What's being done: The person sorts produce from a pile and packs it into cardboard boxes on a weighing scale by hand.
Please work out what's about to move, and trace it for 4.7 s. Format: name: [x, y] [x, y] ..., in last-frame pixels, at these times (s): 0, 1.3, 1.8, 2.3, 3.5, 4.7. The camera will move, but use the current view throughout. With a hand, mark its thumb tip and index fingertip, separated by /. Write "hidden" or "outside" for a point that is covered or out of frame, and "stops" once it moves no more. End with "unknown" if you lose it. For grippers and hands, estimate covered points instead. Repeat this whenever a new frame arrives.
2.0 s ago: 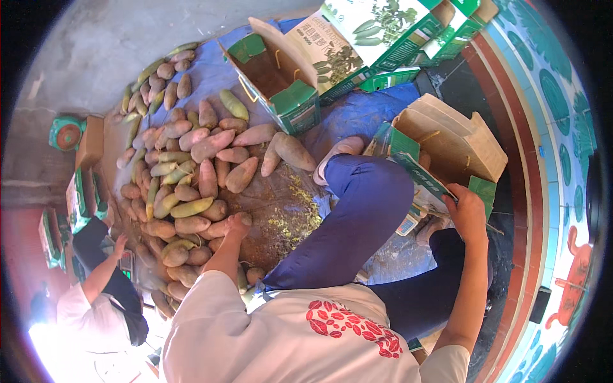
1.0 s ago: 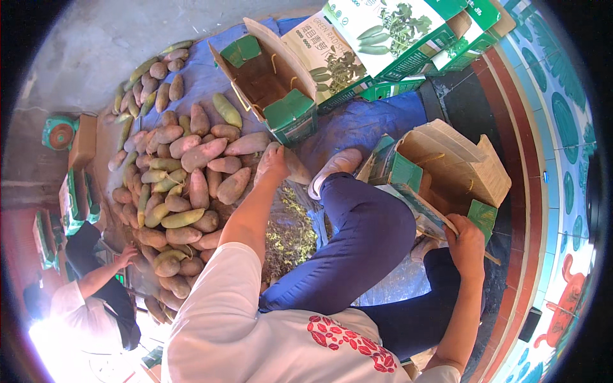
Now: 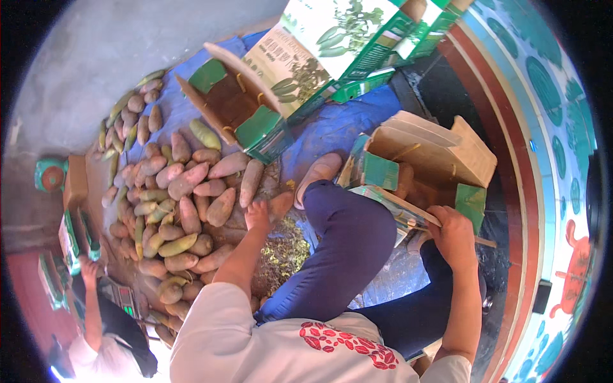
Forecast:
open green cardboard box with yellow handles: [421, 182] [436, 181] [439, 178] [437, 179] [440, 182] [428, 185]
large tapered brown sweet potato: [277, 206] hidden hidden [224, 207] [410, 177] [414, 186]
left hand: [274, 224]/[261, 205] [321, 192]/[312, 170] [326, 191]/[318, 164] [257, 218]/[241, 193] [419, 181]/[424, 151] [236, 259]/[229, 252]
right hand: [435, 224]/[436, 212] [413, 214]/[412, 212] [410, 208]/[410, 206] [416, 217]/[416, 213] [419, 228]/[415, 225] [422, 228]/[427, 220]

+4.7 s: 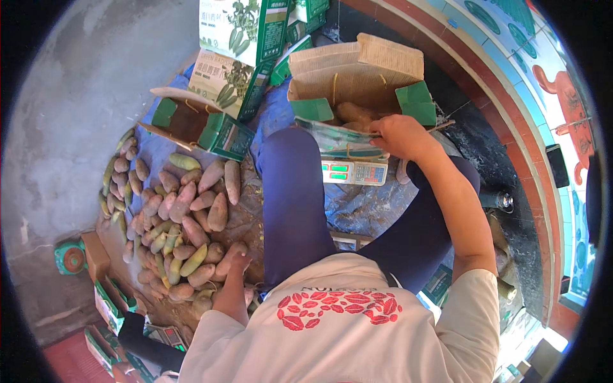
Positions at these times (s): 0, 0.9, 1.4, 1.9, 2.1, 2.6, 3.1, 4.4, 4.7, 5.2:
open green cardboard box with yellow handles: [359, 103] [358, 107] [340, 105] [339, 105] [336, 104] [334, 103] [336, 102] [360, 101] [368, 99] [369, 98]
long reddish-brown sweet potato: [230, 259] [230, 259] [230, 259] [230, 262] [229, 265] [232, 265] [240, 241] [212, 124] [333, 78] [356, 119]
left hand: [250, 258]/[243, 255] [267, 261]/[255, 254] [256, 261]/[241, 253] [247, 264]/[236, 251] [248, 261]/[239, 245] [246, 263]/[240, 247] [250, 242]/[232, 231] [210, 142]/[177, 128] [317, 97]/[294, 57] [343, 103]/[346, 66]
right hand: [375, 142]/[378, 134] [385, 137]/[385, 129] [388, 133]/[386, 125] [390, 131]/[387, 123] [389, 132]/[385, 124] [392, 135]/[388, 125] [389, 135]/[385, 124] [370, 158]/[374, 150] [370, 156]/[373, 150] [367, 152]/[367, 147]

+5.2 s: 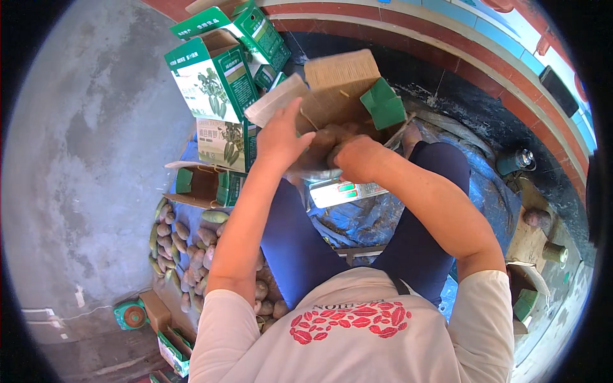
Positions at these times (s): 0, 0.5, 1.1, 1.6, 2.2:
open green cardboard box with yellow handles: [333, 120] [329, 125] [325, 134] [325, 130] [317, 128]
left hand: [308, 136]/[297, 102] [251, 152]/[237, 137] [238, 168]/[226, 157] [267, 152]/[259, 141] [269, 210]/[266, 206]
right hand: [349, 170]/[350, 166] [338, 162]/[347, 152] [351, 117]/[365, 116] [350, 126]/[362, 123] [367, 134]/[370, 125]

